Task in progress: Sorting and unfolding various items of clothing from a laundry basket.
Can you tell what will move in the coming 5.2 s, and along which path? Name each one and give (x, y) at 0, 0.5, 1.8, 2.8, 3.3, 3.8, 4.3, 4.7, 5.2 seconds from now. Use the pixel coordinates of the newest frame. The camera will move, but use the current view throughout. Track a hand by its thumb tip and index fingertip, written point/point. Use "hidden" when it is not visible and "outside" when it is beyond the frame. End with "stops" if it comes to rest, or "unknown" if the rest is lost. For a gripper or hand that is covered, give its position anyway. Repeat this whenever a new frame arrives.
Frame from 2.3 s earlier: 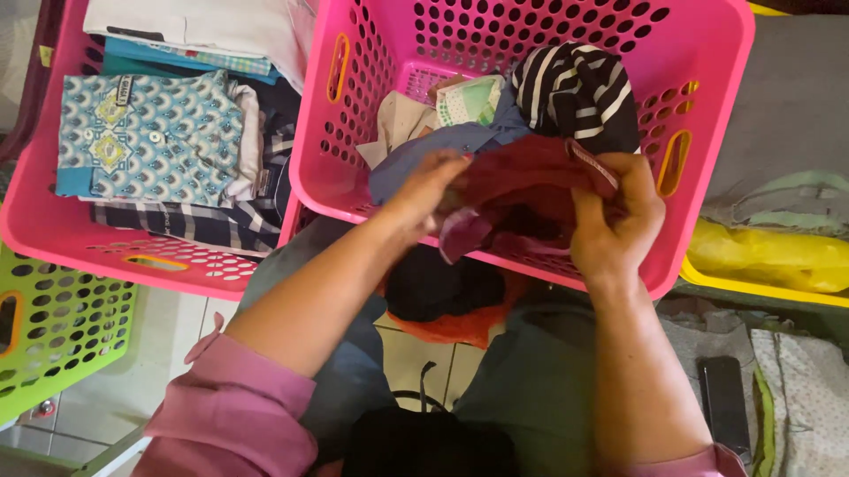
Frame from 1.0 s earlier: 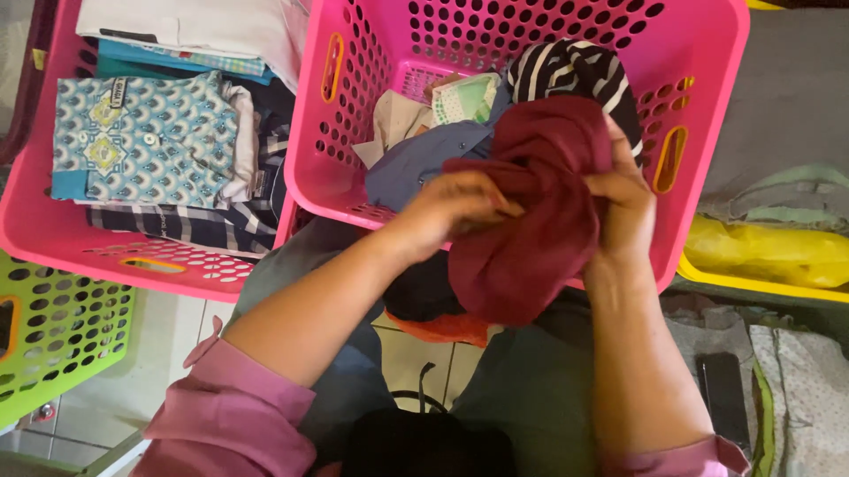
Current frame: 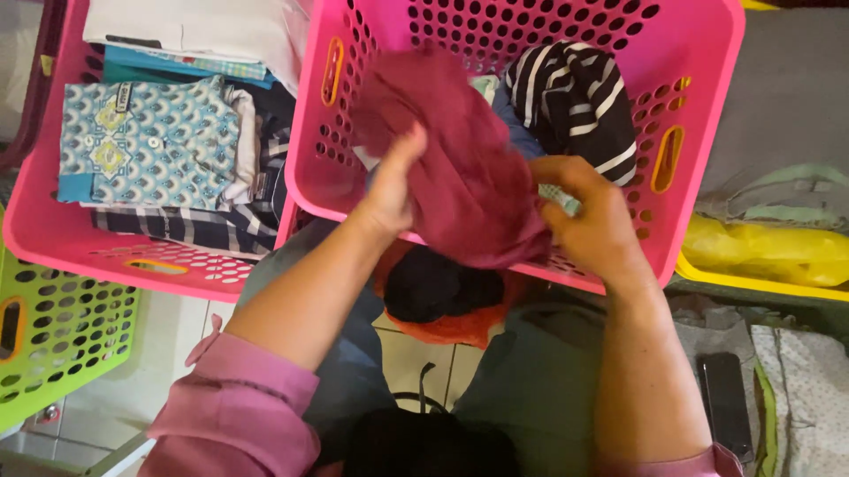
maroon garment: (458, 166) (527, 191) (526, 198) (491, 241) (498, 221) (481, 216) (478, 223) (474, 226) (509, 222)
left hand: (422, 123)/(448, 130) (514, 232)/(501, 208) (478, 216)/(482, 181) (503, 278)/(514, 266) (483, 180)/(491, 147) (456, 153)/(465, 143) (470, 171)/(470, 158) (475, 190)/(476, 153) (456, 151)/(463, 156)
right hand: (540, 205)/(521, 168) (557, 167)/(575, 135) (588, 183)/(602, 123) (514, 162)/(503, 151) (563, 178)/(547, 172) (507, 194)/(522, 169) (458, 213)/(502, 157) (455, 232)/(499, 138) (542, 172)/(573, 154)

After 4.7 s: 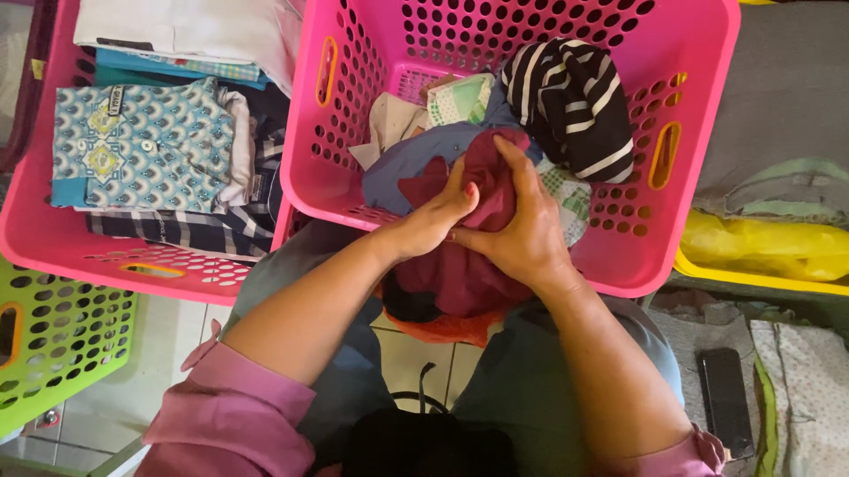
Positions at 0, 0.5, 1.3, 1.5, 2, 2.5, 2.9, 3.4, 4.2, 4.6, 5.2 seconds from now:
maroon garment: (471, 225) (506, 221) (517, 215) (500, 209) (499, 209) (481, 207) (462, 190) (478, 207) (521, 204) (513, 209) (468, 192)
left hand: (471, 189)/(473, 152) (452, 151)/(460, 155) (479, 175)/(509, 227) (493, 176)/(501, 197) (481, 162)/(503, 186) (476, 170)/(482, 172) (448, 172)/(432, 113) (484, 227)/(500, 161) (435, 185)/(437, 133) (471, 214)/(488, 153) (470, 187)/(484, 170)
right hand: (452, 232)/(494, 137) (538, 170)/(570, 153) (540, 169)/(566, 164) (526, 175)/(526, 175) (483, 221)/(518, 190) (445, 258)/(452, 231) (461, 248)/(473, 210) (500, 180)/(510, 160) (537, 188)/(563, 127) (538, 254)/(536, 184) (452, 248)/(488, 138)

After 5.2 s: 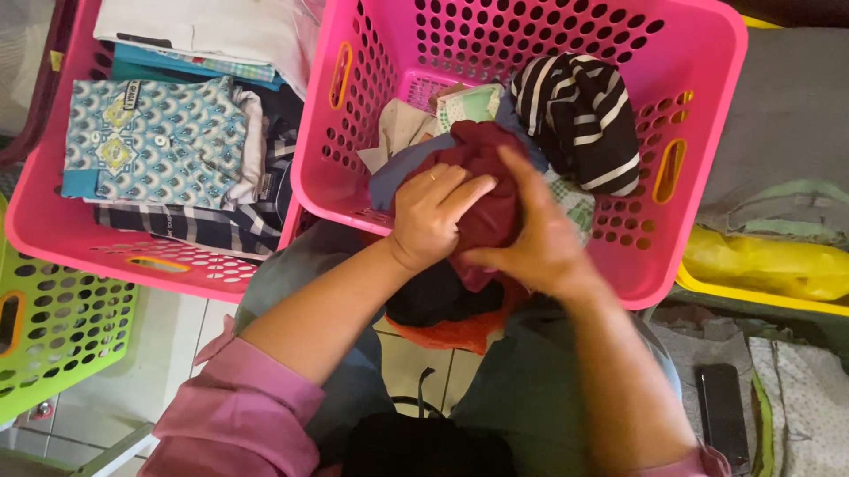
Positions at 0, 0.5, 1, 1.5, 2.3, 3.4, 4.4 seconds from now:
maroon garment: (478, 199) (527, 188) (496, 184) (456, 208) (562, 149) (552, 161) (445, 286)
left hand: (480, 194)/(494, 177) (478, 231)/(494, 130) (447, 153)/(443, 116) (450, 171)/(476, 161) (529, 266)/(506, 196) (471, 168)/(476, 190) (392, 204)/(397, 180)
right hand: (459, 253)/(499, 146) (559, 198)/(575, 141) (551, 213)/(550, 154) (449, 264)/(515, 137) (544, 177)/(587, 149) (612, 177)/(595, 161) (479, 304)/(461, 251)

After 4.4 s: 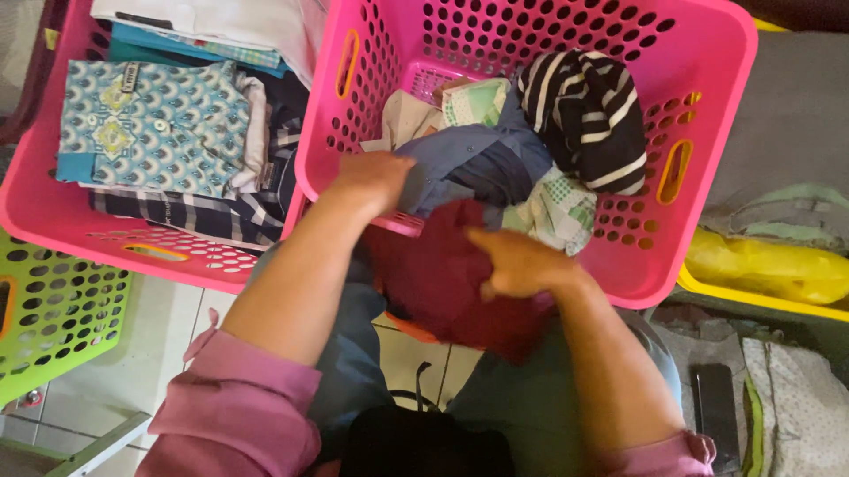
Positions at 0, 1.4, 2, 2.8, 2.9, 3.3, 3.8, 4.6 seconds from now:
blue-grey garment: (464, 164) (465, 177) (477, 165) (489, 149) (489, 149) (483, 167) (469, 151) (507, 169)
left hand: (398, 197)/(402, 172) (428, 206)/(434, 181) (506, 215)/(502, 193) (489, 195)/(491, 139) (488, 186)/(478, 116) (477, 161)/(493, 132) (507, 207)/(516, 125) (486, 193)/(503, 166)
right hand: (486, 299)/(467, 246) (493, 238)/(494, 220) (491, 216)/(499, 172) (564, 164)/(562, 140) (560, 175)/(554, 153) (524, 186)/(520, 159) (494, 196)/(516, 139) (547, 187)/(581, 127)

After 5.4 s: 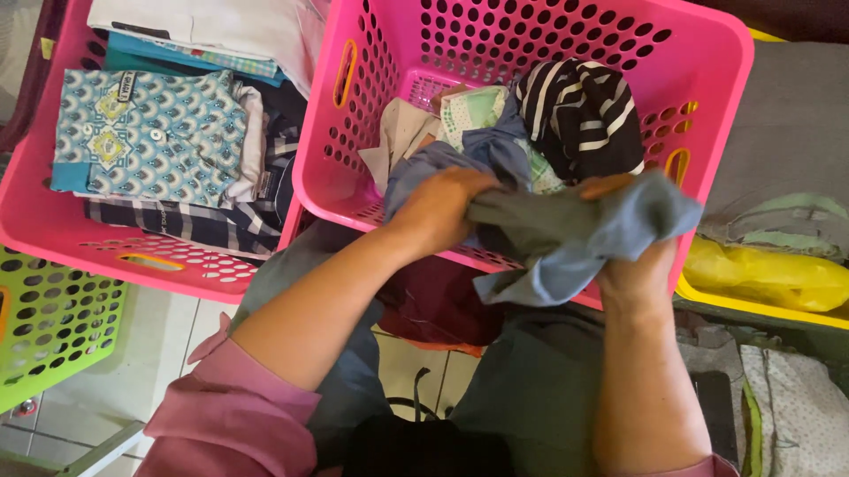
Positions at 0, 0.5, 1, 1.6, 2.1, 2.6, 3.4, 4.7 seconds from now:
blue-grey garment: (537, 223) (491, 207) (531, 217) (504, 196) (503, 208) (568, 201) (518, 207) (506, 205)
left hand: (470, 217)/(499, 192) (469, 227)/(499, 195) (465, 220)/(497, 170) (475, 201)/(479, 174) (498, 240)/(499, 144) (484, 207)/(503, 178) (485, 233)/(500, 192) (479, 215)/(497, 186)
right hand: (574, 205)/(596, 171) (488, 270)/(505, 194) (558, 238)/(558, 211) (541, 230)/(570, 142) (524, 228)/(537, 197) (609, 200)/(635, 176) (538, 223)/(540, 210) (540, 229)/(538, 160)

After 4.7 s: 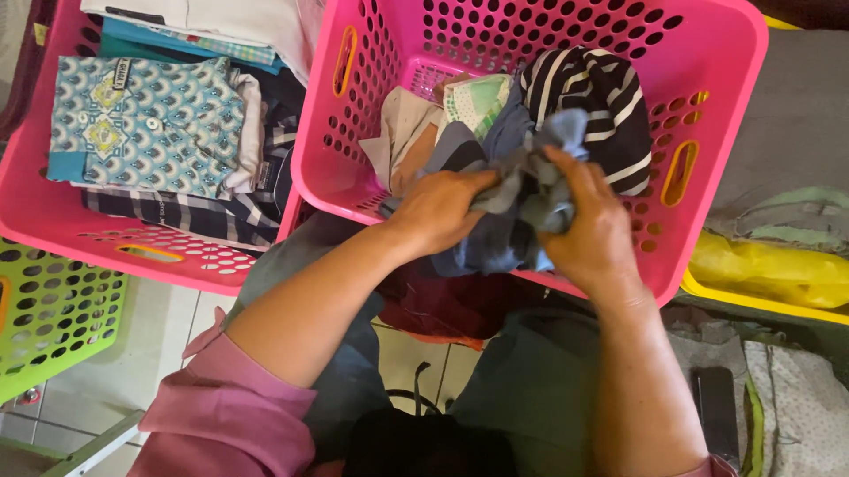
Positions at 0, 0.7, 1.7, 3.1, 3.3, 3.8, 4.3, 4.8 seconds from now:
blue-grey garment: (511, 199) (505, 204) (523, 196) (528, 210) (544, 209) (540, 193) (488, 187) (571, 174)
left hand: (483, 209)/(501, 179) (488, 208)/(503, 178) (481, 204)/(483, 170) (520, 233)/(522, 148) (506, 255)/(517, 150) (494, 189)/(502, 173) (504, 253)/(525, 209) (480, 207)/(496, 140)
right hand: (545, 224)/(545, 152) (517, 229)/(530, 212) (549, 215)/(557, 191) (550, 228)/(560, 201) (575, 212)/(593, 183) (582, 215)/(594, 176) (498, 223)/(508, 193) (608, 176)/(609, 155)

